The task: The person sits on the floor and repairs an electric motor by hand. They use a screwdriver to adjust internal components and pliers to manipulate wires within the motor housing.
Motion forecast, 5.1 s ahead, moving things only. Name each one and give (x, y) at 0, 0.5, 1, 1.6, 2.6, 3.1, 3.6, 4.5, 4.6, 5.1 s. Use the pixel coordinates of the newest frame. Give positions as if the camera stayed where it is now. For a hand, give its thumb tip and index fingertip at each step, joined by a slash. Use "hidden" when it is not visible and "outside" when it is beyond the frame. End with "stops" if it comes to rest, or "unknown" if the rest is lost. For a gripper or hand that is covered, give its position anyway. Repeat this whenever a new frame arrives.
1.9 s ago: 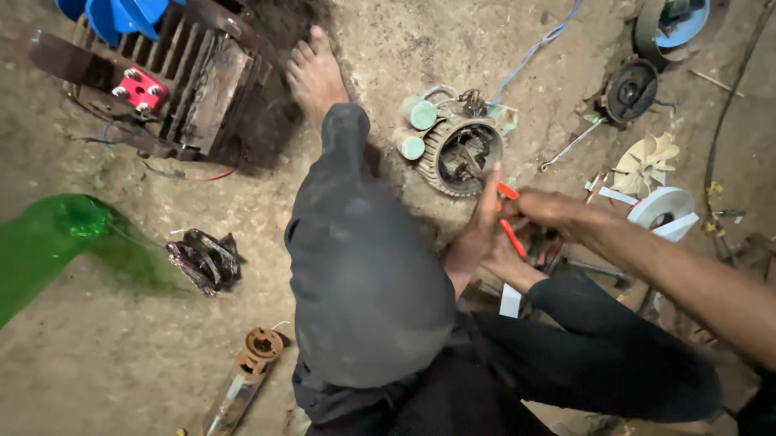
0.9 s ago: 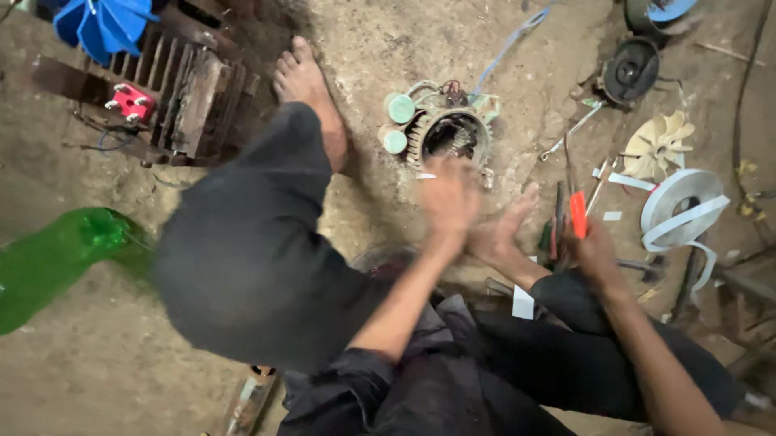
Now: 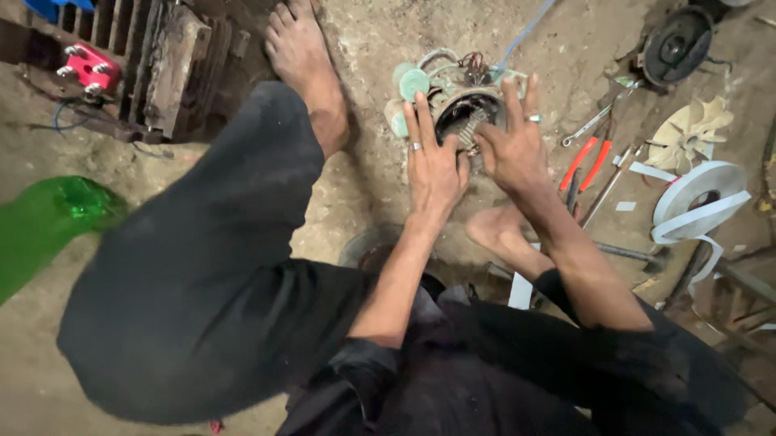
ribbed motor housing with two green capacitors: (467, 121) (480, 129) (485, 127) (482, 127) (478, 134) (467, 131) (461, 134) (467, 127) stops
left hand: (462, 158)/(454, 149) (450, 150)/(446, 152) (436, 136)/(438, 151) (444, 140)/(443, 150) (447, 148)/(440, 150) (452, 152)/(450, 156) (440, 149)/(438, 154) (439, 145)/(437, 151) stops
right hand: (481, 138)/(480, 127) (493, 130)/(493, 122) (511, 118)/(525, 105) (472, 131)/(490, 122) (488, 130)/(502, 131) (478, 128)/(489, 126) (478, 132)/(495, 125) (478, 144)/(486, 141) (476, 148)/(486, 142) (481, 142)/(486, 134)

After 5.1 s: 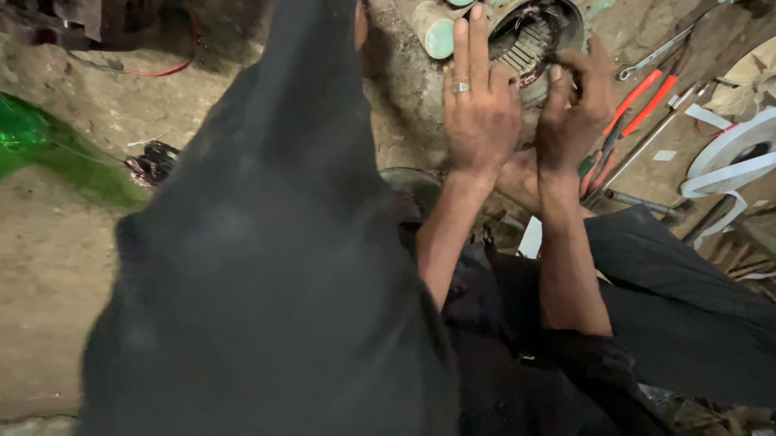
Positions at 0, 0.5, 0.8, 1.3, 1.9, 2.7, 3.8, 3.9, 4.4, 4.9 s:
ribbed motor housing with two green capacitors: (529, 46) (525, 47) (525, 45) (523, 45) (516, 42) (493, 30) (502, 31) (500, 27) (501, 34) (511, 34)
left hand: (505, 71)/(499, 78) (516, 77)/(501, 78) (514, 78)/(504, 77) (515, 80)/(507, 74) (537, 75)/(529, 73) (524, 91)/(516, 89) (526, 94)/(521, 81) (529, 91)/(521, 81) (541, 76)/(530, 74) (552, 77)/(544, 73)
right hand: (558, 70)/(566, 58) (561, 66)/(567, 61) (561, 62)/(568, 53) (565, 58)/(574, 54) (631, 88)/(638, 74) (615, 182)/(618, 179) (627, 192)/(629, 187) (628, 199)/(632, 192) (621, 180)/(622, 180) (638, 151)/(650, 154)

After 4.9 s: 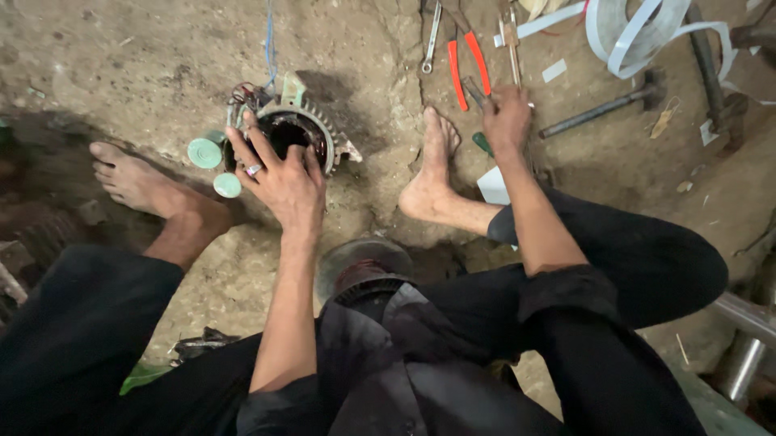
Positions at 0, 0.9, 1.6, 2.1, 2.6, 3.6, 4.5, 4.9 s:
orange-handled pliers: (462, 41) (455, 150) (371, 153) (351, 147) (356, 149) (338, 144) (332, 145) (360, 143)
left hand: (310, 150)/(303, 153) (383, 201)/(354, 165) (344, 172)/(378, 168) (325, 174)/(355, 174) (333, 181)/(356, 178) (283, 169)/(330, 142) (286, 143)/(330, 136) (319, 124)/(345, 127)
right hand: (486, 98)/(497, 92) (484, 198)/(480, 202) (325, 186)/(344, 199) (296, 151)/(310, 165) (315, 166)/(332, 173) (284, 156)/(303, 167) (256, 174)/(295, 188) (315, 161)/(343, 167)

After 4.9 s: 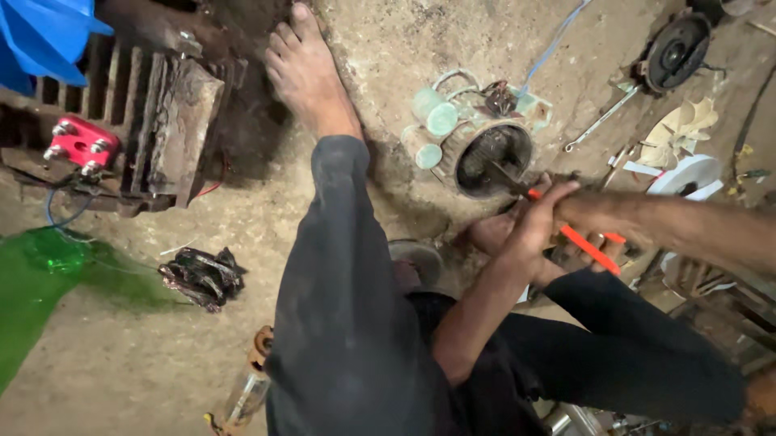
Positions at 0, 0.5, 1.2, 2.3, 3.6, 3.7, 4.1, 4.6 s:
orange-handled pliers: (543, 202) (543, 224) (572, 149) stops
ribbed motor housing with two green capacitors: (484, 153) (484, 153) (483, 143) (490, 142) (479, 136) (478, 132) (474, 133) (456, 129)
left hand: (568, 185)/(571, 195) (562, 215)/(548, 211) (505, 193)/(493, 188) (495, 192)/(481, 189) (505, 201)/(498, 183) (503, 196)/(495, 181) (494, 196)/(476, 164) (486, 195)/(481, 164)
right hand: (547, 213)/(552, 228) (537, 239)/(535, 233) (505, 186)/(506, 167) (504, 174)/(562, 149) (524, 195)/(527, 186) (526, 188)/(527, 178) (520, 180)/(515, 173) (518, 171)/(515, 166)

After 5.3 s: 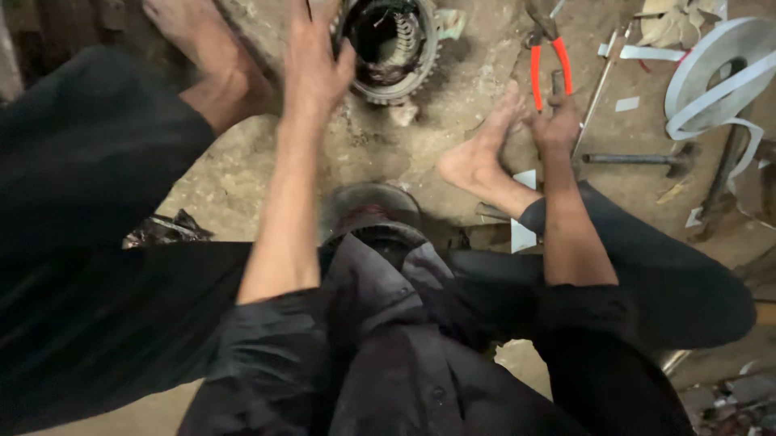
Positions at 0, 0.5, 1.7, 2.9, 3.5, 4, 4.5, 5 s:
orange-handled pliers: (547, 46) (559, 50) (422, 77) (379, 61) (383, 97) (384, 96) (370, 58) (365, 75)
left hand: (347, 44)/outside (372, 102)/(368, 83) (406, 77)/(443, 77) (351, 42)/(391, 70) (403, 58)/(420, 51) (403, 70)/(423, 88) (364, 40)/(395, 84) (394, 53)/(416, 68)
right hand: (535, 112)/(557, 101) (558, 88)/(561, 74) (440, 61)/(445, 75) (386, 38)/(411, 61) (408, 101)/(410, 94) (406, 109)/(407, 99) (412, 36)/(411, 53) (368, 77)/(368, 79)

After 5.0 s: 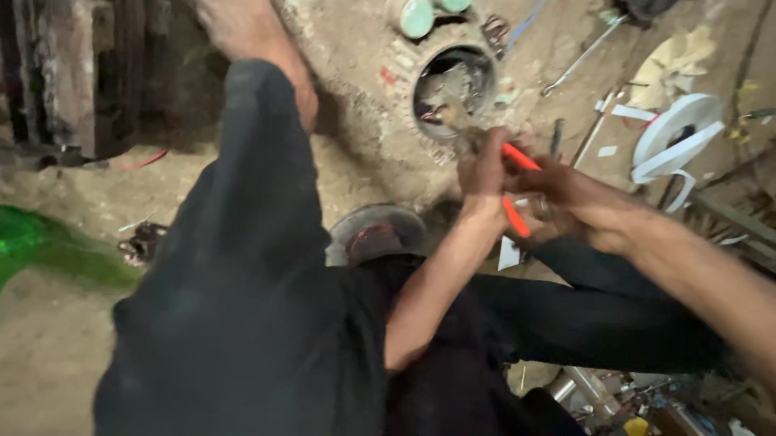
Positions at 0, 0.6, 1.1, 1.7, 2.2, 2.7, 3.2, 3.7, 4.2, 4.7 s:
orange-handled pliers: (497, 163) (499, 142) (518, 140) (573, 181) (629, 117) (654, 137) stops
ribbed motor housing with two green capacitors: (446, 85) (446, 85) (446, 85) (446, 85) (462, 44) outside outside outside (413, 52) (461, 74)
left hand: (503, 130)/(515, 144) (500, 109)/(522, 127) (533, 112)/(539, 129) (556, 135)/(539, 129) (475, 86)/(483, 54) (415, 54)/(411, 22) (443, 50)/(446, 19) unknown
right hand: (518, 178)/(501, 169) (519, 151)/(523, 178) (519, 156)/(527, 179) (544, 201)/(534, 203) (582, 112)/(584, 112) (460, 93)/(459, 70) (432, 83)/(430, 63) (438, 97)/(437, 77) (441, 110)/(441, 90) (508, 102)/(524, 75)

